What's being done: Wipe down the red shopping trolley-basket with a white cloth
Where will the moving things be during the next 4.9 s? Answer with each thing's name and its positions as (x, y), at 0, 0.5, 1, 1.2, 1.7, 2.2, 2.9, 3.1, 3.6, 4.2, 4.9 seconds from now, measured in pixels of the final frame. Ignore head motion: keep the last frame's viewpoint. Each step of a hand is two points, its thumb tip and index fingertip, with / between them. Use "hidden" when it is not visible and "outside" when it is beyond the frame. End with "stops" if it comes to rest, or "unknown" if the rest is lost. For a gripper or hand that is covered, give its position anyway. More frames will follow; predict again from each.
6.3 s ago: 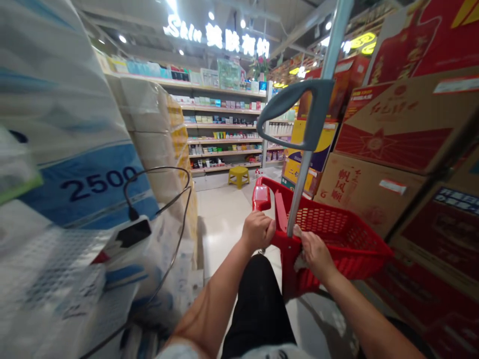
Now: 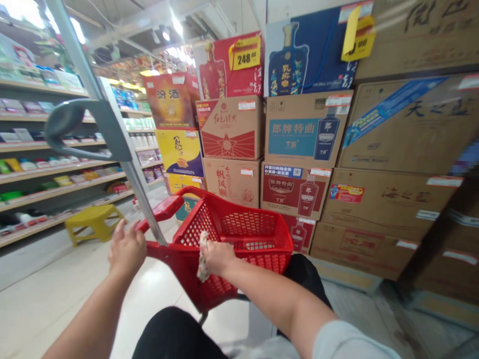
red shopping trolley-basket: (222, 241) (228, 245) (219, 247) (220, 246) (219, 248) (214, 241) (216, 249) (219, 249) (218, 251) (218, 251) (215, 254)
white cloth: (203, 256) (193, 270) (203, 258) (200, 265) (198, 256) (197, 248) (208, 249) (212, 250) (208, 253) (203, 257) (200, 269)
left hand: (139, 227)/(138, 221) (148, 225)/(155, 226) (154, 248)/(136, 231) (184, 253)/(188, 242) (184, 251)/(184, 244) (184, 240)/(187, 238) (179, 244)/(183, 243) (177, 244)/(181, 238) (175, 245)/(177, 238) (173, 249)/(177, 241) (172, 251)/(177, 244)
right hand: (202, 247)/(209, 249) (200, 265)/(204, 255) (218, 239)/(217, 235) (209, 246)/(206, 245) unknown

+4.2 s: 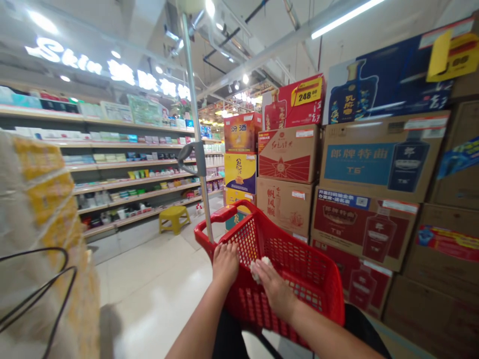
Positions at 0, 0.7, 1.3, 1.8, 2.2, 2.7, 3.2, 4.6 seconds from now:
red shopping trolley-basket: (271, 267) (268, 269) (263, 266) (262, 271) (266, 277) stops
white cloth: (259, 268) (255, 280) (250, 275) (250, 277) (250, 271) (251, 272) (251, 273) (263, 277)
right hand: (268, 283)/(253, 267) (268, 292)/(251, 275) (256, 282)/(246, 264) (253, 276)/(247, 267) (253, 275)/(249, 271) (251, 271)/(249, 266) (256, 278)/(251, 268) (261, 282)/(264, 283)

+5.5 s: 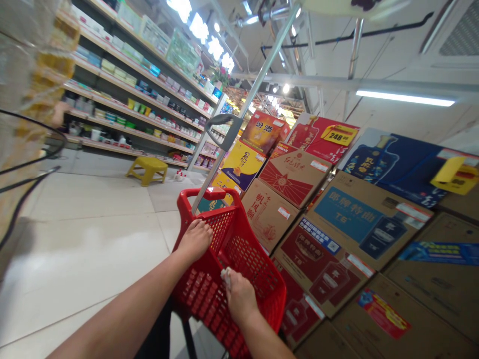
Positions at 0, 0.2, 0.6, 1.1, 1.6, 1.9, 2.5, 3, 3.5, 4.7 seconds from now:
red shopping trolley-basket: (227, 267) (226, 268) (226, 268) (225, 262) (216, 255) (210, 249) (205, 243) stops
white cloth: (225, 277) (228, 277) (228, 280) (226, 272) (219, 272) (221, 269) (213, 283) (216, 282) (219, 282) (220, 281)
left hand: (211, 232)/(210, 236) (212, 232)/(210, 237) (212, 233)/(210, 237) (223, 248)/(218, 252) (217, 249)/(214, 253) (217, 251)/(212, 256) stops
right hand: (228, 281)/(229, 275) (228, 282)/(230, 278) (229, 285)/(229, 274) (226, 276)/(227, 268) (219, 293)/(218, 272) (215, 291)/(215, 273) (221, 303)/(222, 284) (219, 299)/(220, 287) (218, 292)/(221, 273) (217, 290)/(219, 286)

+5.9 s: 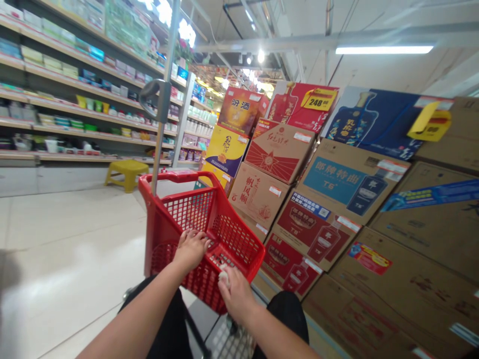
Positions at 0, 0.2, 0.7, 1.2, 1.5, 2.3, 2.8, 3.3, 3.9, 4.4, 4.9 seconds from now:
red shopping trolley-basket: (201, 238) (201, 239) (200, 238) (198, 238) (201, 237) (205, 234) (206, 232) (205, 232) (207, 232) (203, 228) (207, 228)
right hand: (224, 280)/(222, 268) (225, 290)/(224, 272) (227, 283)/(224, 273) (224, 280)/(226, 278) (222, 279)/(227, 278) (225, 271)/(230, 281) (230, 273)/(232, 280) (226, 275)/(230, 279) (232, 270)/(234, 280) (229, 270)/(232, 277) (226, 276)/(231, 275)

